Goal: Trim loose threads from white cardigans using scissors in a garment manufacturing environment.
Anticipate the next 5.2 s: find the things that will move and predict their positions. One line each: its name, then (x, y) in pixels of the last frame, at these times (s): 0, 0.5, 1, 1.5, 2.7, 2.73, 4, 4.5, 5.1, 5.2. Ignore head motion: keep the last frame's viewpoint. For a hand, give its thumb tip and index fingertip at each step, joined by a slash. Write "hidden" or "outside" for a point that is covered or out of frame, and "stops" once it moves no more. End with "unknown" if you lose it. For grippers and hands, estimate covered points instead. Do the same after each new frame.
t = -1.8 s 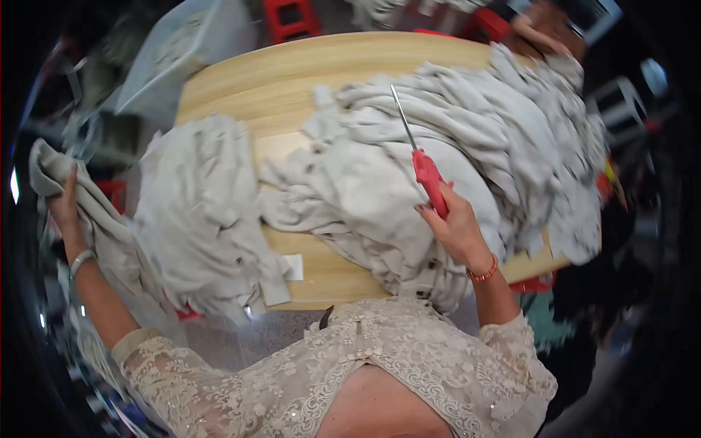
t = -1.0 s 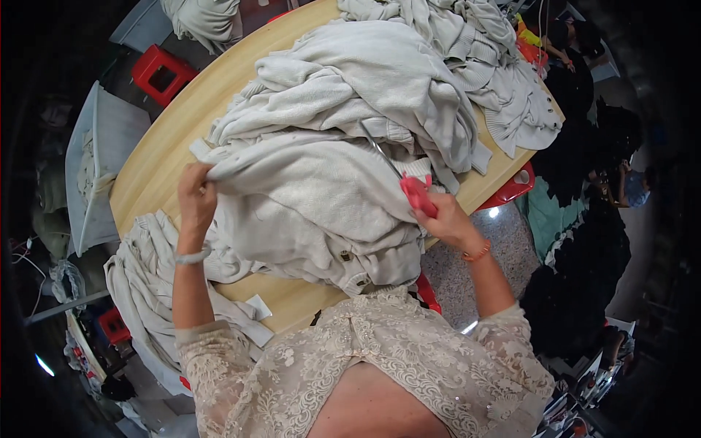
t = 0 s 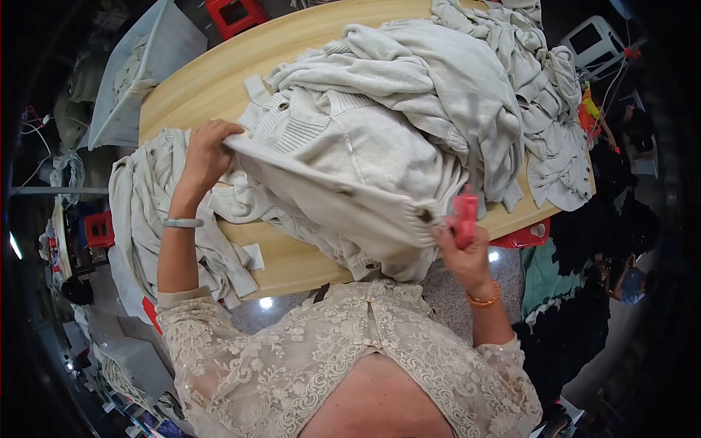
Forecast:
red-handled scissors: (466, 210) (478, 247) (455, 218) (400, 162) (421, 195) (419, 194) (451, 258) (468, 274) (483, 252) (482, 239)
white knit cardigan: (345, 192) (380, 183) (359, 178) (356, 173) (366, 183) (369, 183) (377, 183) (380, 181) stops
left hand: (229, 144)/(237, 129) (352, 122)/(344, 91) (316, 104)/(296, 84) (313, 114)/(302, 97) (350, 134)/(351, 118) (350, 133)/(352, 119) (402, 193)/(408, 183) (426, 232)/(436, 215) (426, 247)/(428, 231) (417, 265)/(413, 253)
right hand: (433, 232)/(433, 233) (482, 262)/(490, 253) (460, 220)/(458, 197) (414, 183)/(416, 170) (431, 216)/(437, 203) (430, 217)/(435, 204) (459, 276)/(464, 262) (475, 290)/(478, 278) (480, 267)/(485, 264) (482, 249)/(487, 253)

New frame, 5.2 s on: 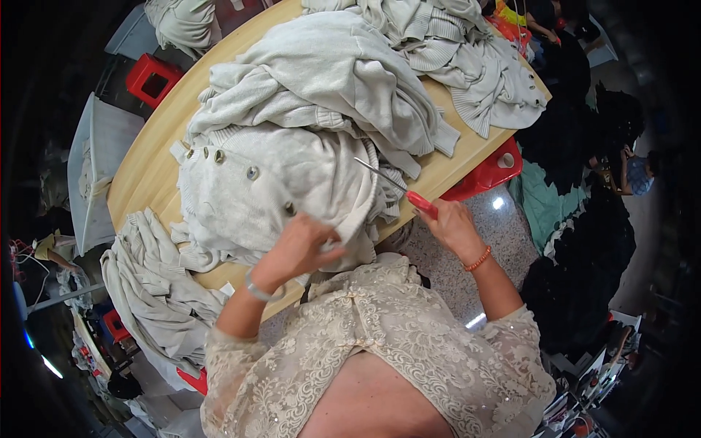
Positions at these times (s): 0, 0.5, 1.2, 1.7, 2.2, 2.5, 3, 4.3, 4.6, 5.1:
red-handled scissors: (415, 199) (316, 132) (227, 310) (186, 249) (186, 198) (205, 199) (239, 208) (407, 192) (393, 229) (435, 191)
white knit cardigan: (274, 188) (247, 217) (228, 191) (209, 200) (184, 275) (179, 258) (202, 241) (244, 215) (259, 213) (277, 215)
left hand: (340, 254)/(332, 244) (248, 392)/(249, 384) (237, 238)/(220, 200) (199, 288)/(199, 280) (181, 408)/(166, 413) (196, 325)/(196, 317) (223, 262)/(194, 250) (164, 184)/(167, 180) (206, 146)/(200, 134) (249, 154)/(262, 130)
right hand: (418, 210)/(430, 212) (311, 159)/(324, 164) (252, 311)/(250, 301) (213, 250)/(205, 243) (202, 213)/(199, 203) (222, 234)/(214, 225) (250, 252)/(238, 237) (402, 195)/(393, 182) (392, 231)/(385, 223) (414, 215)/(398, 191)

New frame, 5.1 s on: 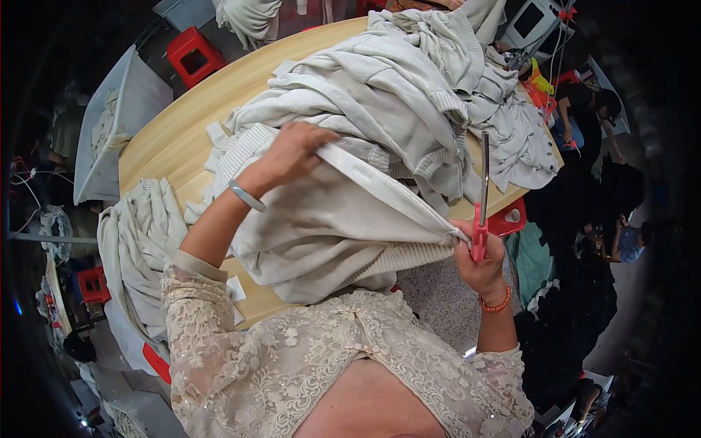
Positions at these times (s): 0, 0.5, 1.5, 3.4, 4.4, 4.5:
red-handled scissors: (480, 224) (399, 267) (361, 235) (401, 275) (411, 285) (415, 286)
white knit cardigan: (334, 219) (304, 217) (295, 205) (306, 220) stops
left hand: (311, 156)/(331, 138) (216, 151)/(228, 138) (282, 200)/(277, 183) (319, 226)/(310, 220) (324, 230)/(329, 236) (325, 231)/(330, 237)
right hand: (458, 241)/(452, 220) (414, 277)/(404, 267) (375, 248)/(371, 229) (415, 286)/(406, 269) (424, 294)/(417, 280) (429, 297)/(423, 283)

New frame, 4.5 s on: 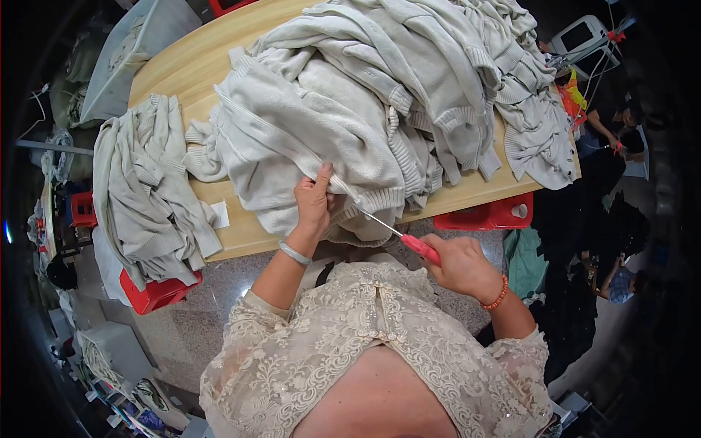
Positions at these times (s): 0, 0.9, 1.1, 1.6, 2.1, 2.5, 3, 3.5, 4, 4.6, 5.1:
red-handled scissors: (412, 242) (441, 249) (431, 257) (405, 241) (404, 240) (372, 220) (335, 197) (311, 186) (252, 137) (267, 143) (435, 197)
white knit cardigan: (307, 148) (304, 149) (308, 149) (311, 150) (306, 148) (304, 143) (289, 143) (293, 147) (275, 138) (294, 135) (315, 152)
left hand: (326, 162)/(330, 170) (365, 198)/(342, 185) (351, 200)/(350, 194) (343, 203)/(344, 197) (303, 164)/(277, 153) (277, 169)/(276, 161) (245, 158)/(249, 151) (207, 140)/(220, 133) (184, 108)/(200, 98) (197, 125)/(203, 121) (342, 226)/(362, 203)
right hand: (424, 258)/(421, 240) (447, 259)/(440, 238) (443, 269)/(435, 250) (420, 257)/(417, 241) (418, 253)/(404, 230) (386, 235)/(378, 217) (352, 213)/(344, 194) (319, 199)/(308, 181) (262, 156)/(261, 140) (294, 169)/(291, 158) (431, 209)/(432, 195)

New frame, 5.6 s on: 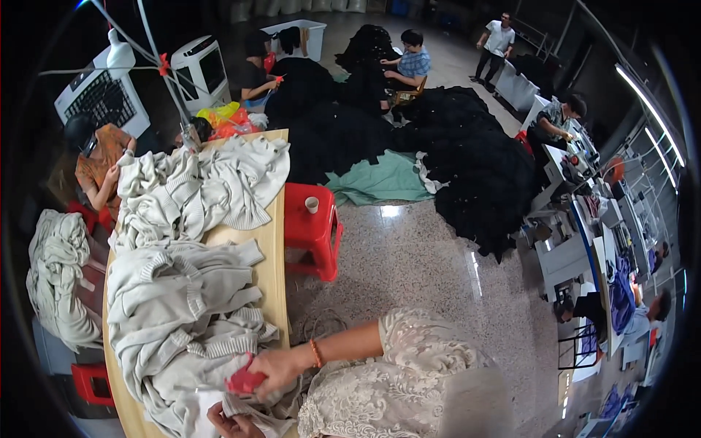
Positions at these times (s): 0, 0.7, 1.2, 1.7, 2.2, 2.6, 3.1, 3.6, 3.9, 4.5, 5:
red-handled scissors: (242, 381) (230, 418) (198, 372) (178, 422) (209, 385) (190, 390) (188, 373) (223, 355) (186, 298) (252, 399) (263, 369)
white knit cardigan: (208, 383) (210, 413) (212, 417) (209, 432) hidden hidden outside outside stops
white knit cardigan: hidden hidden hidden hidden (223, 378) (223, 378) (223, 378) (228, 370) (232, 372) (240, 383) (249, 385)
left hand: (231, 411)/(220, 404) outside outside (242, 416)/(207, 428) unknown
right hand: (264, 396)/(262, 382) (256, 427)/(243, 415) (212, 385)/(218, 379) outside (218, 391)/(220, 377) (206, 391)/(201, 388) (203, 384)/(198, 376) (246, 372)/(228, 352) (206, 320)/(193, 309) (269, 410)/(261, 397) (274, 387)/(275, 378)

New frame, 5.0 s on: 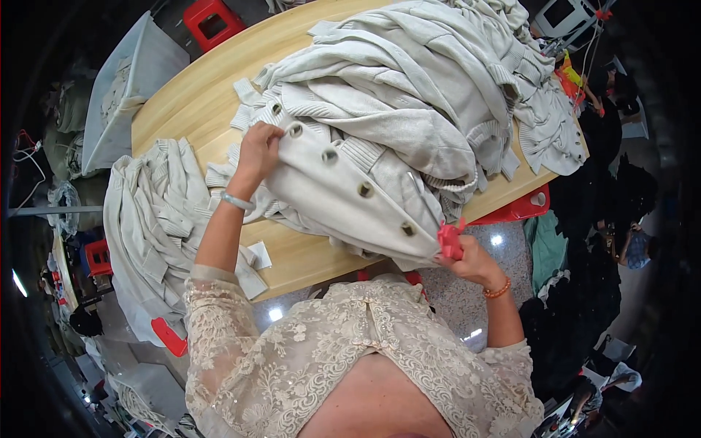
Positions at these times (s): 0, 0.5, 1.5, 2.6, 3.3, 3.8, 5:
red-handled scissors: (449, 239) (461, 209) (379, 197) (414, 233) (457, 261) (459, 275) (444, 210)
white knit cardigan: (350, 186) (364, 190) (357, 182) (339, 182) (335, 181) (330, 185) (327, 191)
left hand: (274, 136)/(279, 131) (322, 160)/(310, 131) (334, 173)/(317, 142) (362, 184)/(356, 169) (413, 237)/(409, 204) (400, 239)/(407, 224) (397, 236)/(412, 212)
right hand: (434, 258)/(439, 251) (451, 216)/(463, 205) (392, 220)/(400, 206) (429, 252)/(431, 238) (465, 273)/(466, 261) (466, 285)/(467, 273) (438, 225)/(433, 218)

